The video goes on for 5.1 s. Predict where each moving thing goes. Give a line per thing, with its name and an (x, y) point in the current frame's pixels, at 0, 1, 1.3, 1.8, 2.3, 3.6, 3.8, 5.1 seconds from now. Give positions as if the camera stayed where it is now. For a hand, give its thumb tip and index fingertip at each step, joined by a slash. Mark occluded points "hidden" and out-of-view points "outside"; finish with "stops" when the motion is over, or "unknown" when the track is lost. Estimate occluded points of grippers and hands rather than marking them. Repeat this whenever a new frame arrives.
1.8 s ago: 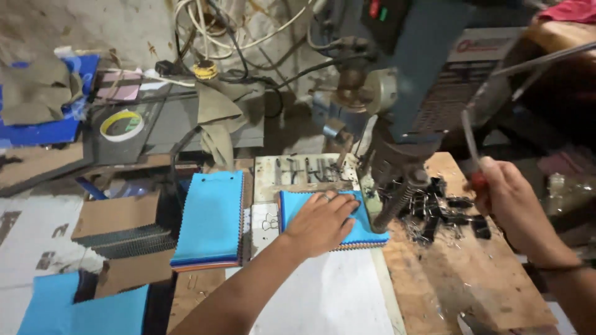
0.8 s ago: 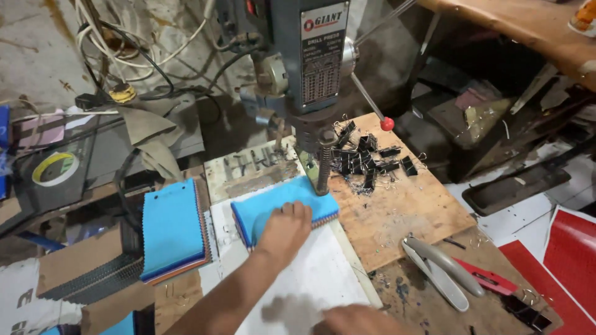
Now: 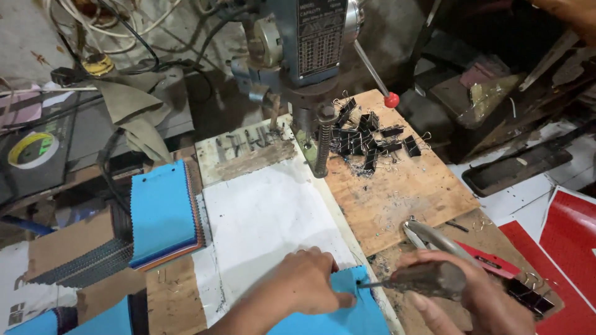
fabric swatch stack with blue and green faces: (331, 312) (324, 317) (322, 315) (323, 312) (321, 308) (303, 289) stops
awl with dark handle: (417, 282) (383, 302) (383, 286) (383, 258) stops
left hand: (357, 302)/(330, 278) (358, 292)/(347, 278) (355, 294)/(348, 281) (353, 295)/(349, 282) (305, 303)/(260, 307) outside/(268, 310) outside/(268, 301) (243, 297)/(237, 285)
right hand: (411, 286)/(411, 256) (415, 332)/(396, 290) (424, 294)/(423, 237) (361, 281)/(351, 253) (360, 277)/(350, 261) (386, 285)/(376, 266) (380, 286)/(362, 267) (358, 263)/(363, 268)

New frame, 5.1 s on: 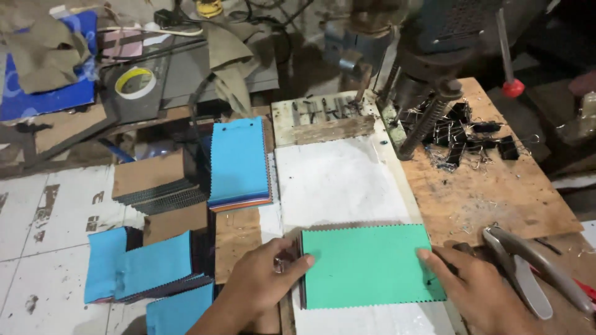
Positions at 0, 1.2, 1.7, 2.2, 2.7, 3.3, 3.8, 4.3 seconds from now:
fabric swatch stack with blue and green faces: (370, 266) (363, 273) (365, 273) (364, 272) (386, 233) (377, 177) (364, 155) (353, 157)
left hand: (310, 256)/(298, 244) (306, 256)/(291, 263) (312, 258)/(300, 261) (306, 255)/(296, 242) (332, 204)/(316, 193) (327, 159)/(311, 155) (315, 142)/(299, 142) (306, 145)/(290, 148)
right hand: (427, 254)/(428, 260) (401, 246)/(415, 236) (406, 241)/(406, 226) (405, 243)/(404, 231) (429, 216)/(435, 207) (418, 161)/(420, 157) (406, 130)/(407, 124) (403, 128)/(401, 129)

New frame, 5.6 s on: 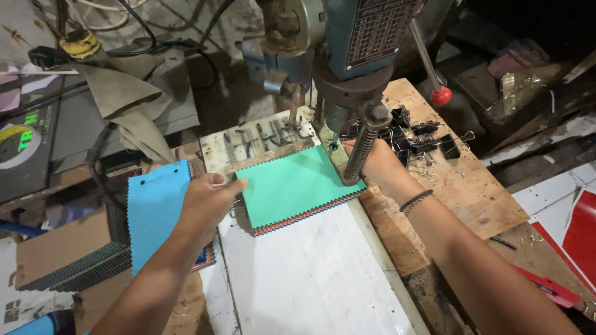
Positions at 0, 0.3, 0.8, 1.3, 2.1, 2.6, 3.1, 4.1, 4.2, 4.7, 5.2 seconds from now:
drill press feed lever with red knobs: (426, 60) (426, 60) (426, 60) (426, 60) (426, 60) (426, 60) (484, 28) (430, 60) (427, 58) (421, 59) (420, 59)
left hand: (244, 184)/(220, 183) (243, 185)/(222, 179) (277, 230)/(272, 202) (276, 234)/(270, 199) (320, 215)/(314, 166) stops
right hand: (345, 143)/(345, 144) (348, 144)/(348, 144) (355, 205)/(356, 179) (353, 201)/(354, 178) (354, 201)/(350, 175) unknown

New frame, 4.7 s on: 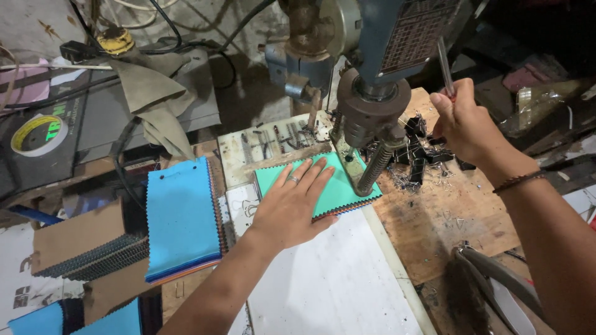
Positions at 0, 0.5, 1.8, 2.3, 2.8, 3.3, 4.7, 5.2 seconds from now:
drill press feed lever with red knobs: (445, 69) (445, 69) (437, 71) (433, 70) (429, 57) (421, 59) (464, 21) (456, 20)
left hand: (338, 216)/(331, 168) (336, 217)/(331, 168) (338, 217)/(332, 167) (338, 217)/(333, 167) (342, 218)/(336, 166) (383, 128)/(401, 114) (406, 227)/(403, 227) (452, 307)/(472, 296)
right hand: (433, 97)/(443, 103) (430, 97)/(440, 103) (419, 90)/(429, 96) (415, 86)/(425, 93) (413, 78)/(424, 86) (413, 82)/(421, 91) outside/(541, 35) outside/(539, 36)

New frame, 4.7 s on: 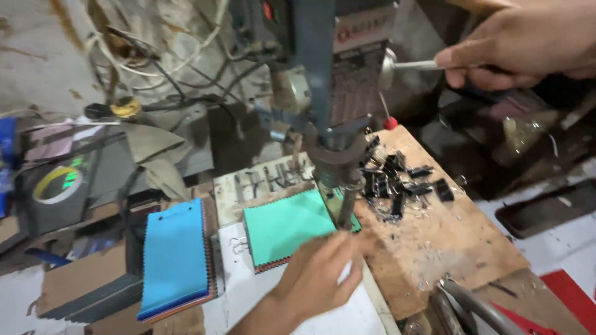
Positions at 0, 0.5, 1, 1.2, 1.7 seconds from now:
awl with dark handle: hidden hidden hidden (264, 264) (269, 215)
left hand: (365, 260)/(363, 260) outside/(452, 329) unknown

